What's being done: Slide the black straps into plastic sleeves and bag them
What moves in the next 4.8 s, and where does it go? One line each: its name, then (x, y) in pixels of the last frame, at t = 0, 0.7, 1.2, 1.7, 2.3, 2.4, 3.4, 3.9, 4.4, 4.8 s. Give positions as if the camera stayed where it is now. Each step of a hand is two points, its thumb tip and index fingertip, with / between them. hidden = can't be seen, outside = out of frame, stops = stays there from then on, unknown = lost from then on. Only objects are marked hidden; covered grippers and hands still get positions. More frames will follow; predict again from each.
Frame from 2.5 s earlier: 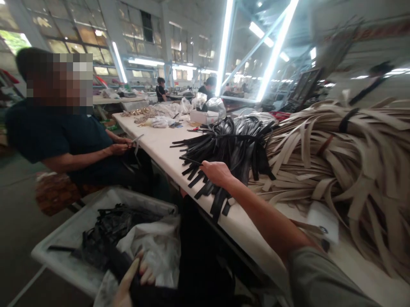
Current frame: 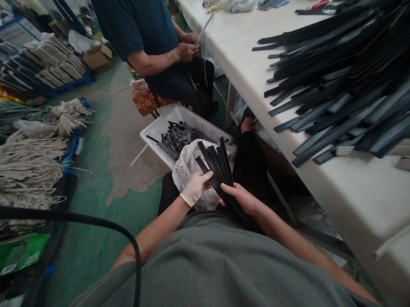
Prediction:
bundle of black straps: (222, 177) (255, 170) (250, 170) (218, 171) (232, 164) (232, 164) (219, 168) (221, 170) (243, 167) (210, 191)
clear plastic sleeve: hidden hidden (185, 198) (204, 213) (205, 198) (204, 198) (210, 197) (212, 211) (92, 144) (157, 188)
left hand: (214, 173)/(214, 175) (188, 172)/(188, 176) (187, 183)/(185, 185) (210, 188)/(206, 188) (210, 187)/(205, 189) (210, 187)/(205, 189) (214, 199)/(215, 194) (219, 210)/(220, 213) (168, 159)/(176, 163) (173, 179)/(176, 184)
right hand: (219, 185)/(218, 189) (245, 171)/(243, 174) (239, 174)/(237, 178) (209, 182)/(209, 181) (219, 171)/(219, 170) (220, 171)/(220, 170) (218, 183)/(219, 185) (218, 186)/(219, 187) (231, 177)/(233, 183) (209, 211)/(213, 213)

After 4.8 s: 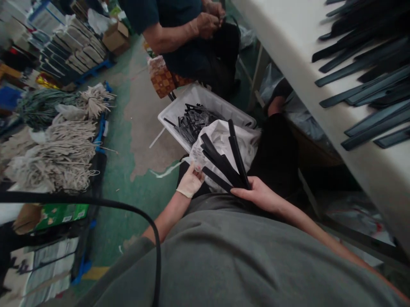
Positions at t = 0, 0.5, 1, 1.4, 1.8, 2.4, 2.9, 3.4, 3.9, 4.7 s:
bundle of black straps: (232, 172) (227, 172) (224, 174) (219, 172) (219, 174) (219, 173) (216, 172) (203, 168) (204, 167) (208, 170)
clear plastic sleeve: (176, 166) (187, 159) (188, 161) (182, 162) (186, 165) (186, 168) (190, 168) (183, 165) (180, 164) (179, 166)
black strap: (219, 181) (216, 179) (215, 182) (210, 182) (211, 185) (211, 185) (211, 184) (202, 180) stops
left hand: (192, 159)/(195, 164) (197, 160)/(197, 165) (200, 164)/(199, 169) (185, 161)/(188, 164) (190, 162)/(193, 167) (192, 168)/(196, 170) (201, 171)/(202, 174) (195, 170)/(199, 172) (194, 168)/(198, 170) (187, 166)/(195, 168)
right hand: (230, 191)/(233, 194) (225, 189)/(226, 191) (222, 188)/(220, 188) (220, 189)/(221, 190) (221, 192)/(222, 193) (220, 191)/(220, 191) (212, 186)/(214, 186) (207, 182)/(209, 182) (206, 180)/(210, 181) (210, 180)/(213, 183)

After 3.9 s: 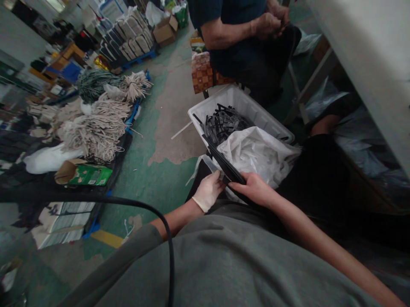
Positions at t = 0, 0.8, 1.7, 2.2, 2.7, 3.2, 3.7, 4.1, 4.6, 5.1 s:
bundle of black straps: (231, 171) (234, 176) (231, 176) (239, 180) (259, 162) (245, 173) (279, 158) (285, 141) (309, 134) (310, 134)
clear plastic sleeve: (206, 162) (204, 164) (201, 166) (200, 164) (204, 164) (210, 167) (226, 193) (224, 208) (242, 211) (258, 204)
black strap: (224, 179) (226, 182) (222, 187) (225, 187) (234, 194) (218, 172) (242, 202) (228, 209) (242, 211) (258, 204)
left hand: (220, 170)/(222, 173) (212, 165)/(220, 170) (220, 171)/(222, 174) (217, 168)/(221, 171) (217, 168)/(222, 170) (229, 173)/(231, 177) (192, 162)/(203, 162) (222, 168)/(227, 167) (235, 185)/(238, 186) (249, 179)/(251, 184)
right hand: (231, 185)/(233, 187) (234, 187)/(236, 190) (232, 189)/(236, 193) (235, 190)/(240, 195) (245, 176)/(247, 176) (236, 186)/(236, 183) (265, 183)/(266, 196) (267, 159)/(255, 155) (286, 147)/(273, 143) (283, 150)/(271, 153)

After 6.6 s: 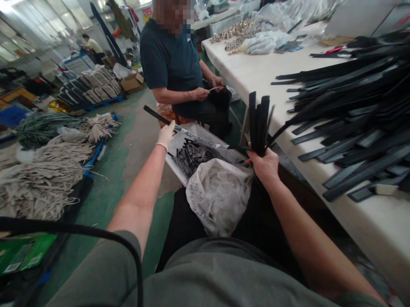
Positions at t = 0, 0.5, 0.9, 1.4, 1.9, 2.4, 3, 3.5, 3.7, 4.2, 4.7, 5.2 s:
bundle of black straps: (259, 136) (268, 180) (259, 187) (245, 190) (237, 181) (235, 168) (235, 179) (225, 193) (221, 201) stops
clear plastic sleeve: (204, 144) (221, 157) hidden hidden hidden hidden hidden hidden hidden hidden hidden hidden
black strap: (204, 144) (221, 157) hidden hidden hidden hidden hidden hidden hidden hidden hidden hidden
clear plastic sleeve: hidden hidden (214, 185) (208, 190) (215, 205) (220, 217) (213, 218) (133, 196) (162, 205) (170, 208) (172, 208) (170, 211)
left hand: (174, 118)/(176, 124) (216, 192)/(213, 189) (218, 185)/(215, 189) (203, 193)/(207, 198) (196, 195)/(215, 198) (221, 210)/(225, 209) (207, 206)/(207, 210) (159, 179)/(162, 184) (179, 192)/(181, 197) (181, 193)/(185, 198) (184, 193)/(187, 198) (187, 198)/(186, 201)
right hand: (246, 149)/(249, 146) (258, 189)/(260, 200) (250, 197)/(251, 207) (234, 203)/(227, 201) (223, 193)/(222, 186) (226, 183)/(226, 177) (230, 183)/(225, 189) (225, 204)/(228, 219) (220, 216)/(230, 230) (218, 212)/(223, 227) (218, 210)/(227, 216) (217, 211)/(223, 215)

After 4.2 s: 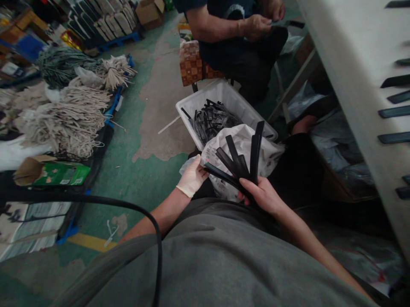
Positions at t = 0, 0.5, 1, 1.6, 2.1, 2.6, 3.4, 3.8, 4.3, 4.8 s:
bundle of black straps: (244, 168) (247, 166) (242, 167) (238, 162) (229, 179) (219, 165) (224, 173) (224, 173) (220, 165) (233, 173)
clear plastic sleeve: (187, 165) (189, 166) (186, 168) (197, 162) (182, 160) (184, 158) (182, 165) (176, 161) (192, 161) (193, 163)
black strap: (224, 177) (225, 175) (224, 176) (232, 185) (219, 183) (215, 179) (214, 177) (217, 183) (218, 182) (221, 183)
left hand: (200, 153)/(203, 159) (202, 155)/(205, 160) (206, 160)/(203, 163) (218, 171)/(214, 175) (199, 164)/(197, 167) (208, 168)/(207, 171) (195, 162)/(195, 168) (198, 165)/(197, 170) (209, 170)/(206, 173) (209, 168)/(204, 171)
right hand: (238, 179)/(240, 194) (239, 177)/(246, 185) (236, 178)/(241, 183) (233, 170)/(234, 172) (233, 195)/(232, 194) (219, 181)/(222, 184) (227, 186)/(228, 189) (224, 190)/(228, 194) (220, 182)/(222, 186) (227, 186)/(231, 190)

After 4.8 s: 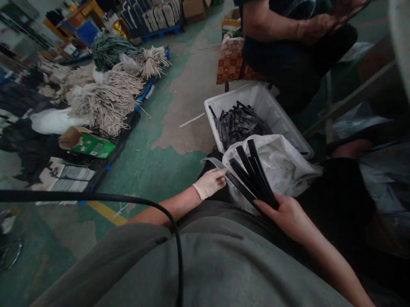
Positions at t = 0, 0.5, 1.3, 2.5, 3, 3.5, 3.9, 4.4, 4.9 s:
bundle of black straps: (259, 183) (256, 174) (309, 178) (355, 158) (293, 153) outside outside (372, 195) (319, 188)
clear plastic sleeve: (217, 163) (222, 162) (245, 189) (265, 225) (301, 219) (276, 212) (310, 116) (308, 128) hidden
black strap: (243, 190) (250, 192) (261, 204) (265, 225) (301, 219) (276, 212) (310, 116) (308, 128) hidden
left hand: (233, 172)/(226, 174) (244, 179)/(235, 181) (213, 155)/(225, 156) (246, 189)/(249, 193) (283, 188)/(278, 185) (246, 160)/(247, 171) (260, 64)/(257, 75) (250, 174)/(244, 172) (246, 164)/(244, 166)
right hand: (251, 196)/(253, 200) (251, 193)/(255, 199) (279, 202)/(274, 208) (325, 165)/(306, 161) (282, 177)/(281, 180) (375, 163)/(359, 157) outside (351, 197)/(324, 193) (303, 193)/(287, 193)

